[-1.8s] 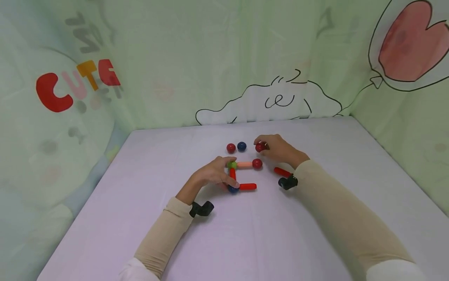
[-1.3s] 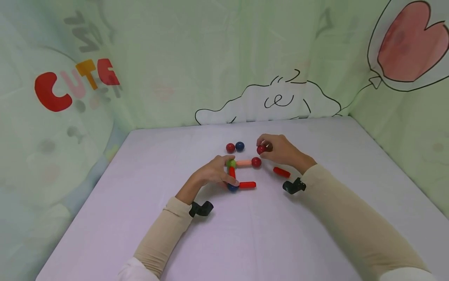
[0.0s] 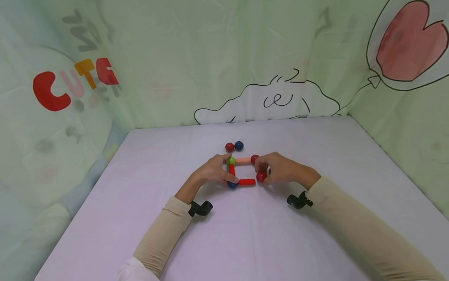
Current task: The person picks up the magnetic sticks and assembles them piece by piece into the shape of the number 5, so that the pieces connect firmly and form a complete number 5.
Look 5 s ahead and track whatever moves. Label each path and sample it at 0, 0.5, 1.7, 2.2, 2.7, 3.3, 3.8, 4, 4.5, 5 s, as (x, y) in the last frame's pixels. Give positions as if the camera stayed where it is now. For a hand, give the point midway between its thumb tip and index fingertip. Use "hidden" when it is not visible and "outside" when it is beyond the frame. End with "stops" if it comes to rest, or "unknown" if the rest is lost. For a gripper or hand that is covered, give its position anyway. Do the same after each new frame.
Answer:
red magnetic stick: hidden hidden (278, 170) (276, 181) (267, 187) stops
left hand: (245, 167) (246, 166) (247, 166) (247, 166) (247, 165) (247, 165) (244, 155) (243, 149) (247, 145) (252, 145)
right hand: (269, 178) (272, 177) (285, 169) (279, 174) (271, 178) stops

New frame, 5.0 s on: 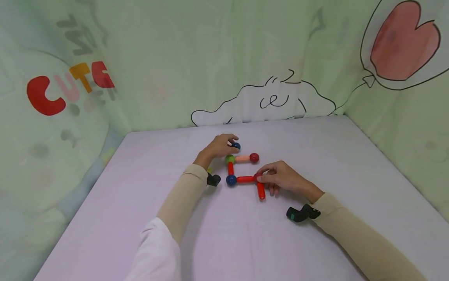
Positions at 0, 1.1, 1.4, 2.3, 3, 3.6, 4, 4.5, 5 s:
blue magnetic ball: (236, 147) (232, 144) (233, 147) (245, 168) (256, 197) (271, 201) (273, 200) (264, 203) (264, 203)
left hand: (249, 146) (245, 145) (246, 146) (258, 170) (266, 198) (265, 204) stops

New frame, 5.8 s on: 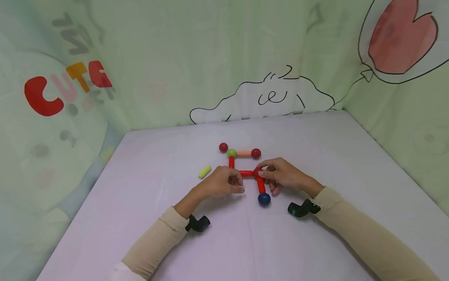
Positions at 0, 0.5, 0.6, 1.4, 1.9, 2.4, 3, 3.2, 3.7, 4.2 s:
red magnetic ball: (223, 148) (224, 148) (223, 148) (219, 150) (217, 154) stops
yellow-green magnetic stick: (204, 172) (204, 172) (204, 172) (204, 172) (204, 172) (204, 172) (219, 176) (227, 182) (240, 194) (249, 198)
left hand: (252, 188) (238, 155) (237, 150) (233, 150) (231, 154) (222, 162) (231, 178) (239, 184) (251, 195) (258, 198)

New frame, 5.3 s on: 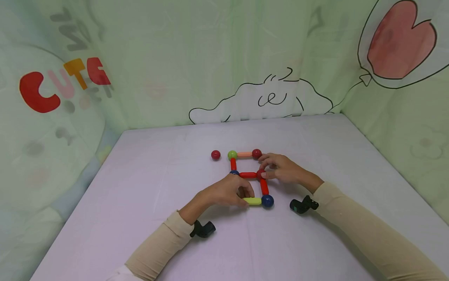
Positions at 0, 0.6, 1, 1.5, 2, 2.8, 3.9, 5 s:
red magnetic ball: (215, 155) (215, 155) (215, 155) (215, 155) (215, 155) (215, 155) (216, 158) (218, 170)
left hand: (261, 203) (258, 201) (254, 195) (243, 179) (236, 163) (230, 153) (229, 158) (231, 170)

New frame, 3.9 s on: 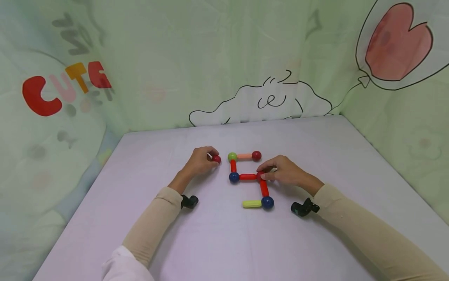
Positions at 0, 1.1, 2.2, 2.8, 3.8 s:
red magnetic ball: (216, 160) (218, 172) (227, 191) (232, 198) (238, 203)
left hand: (229, 159) (231, 172) (241, 191) (246, 200) (257, 207)

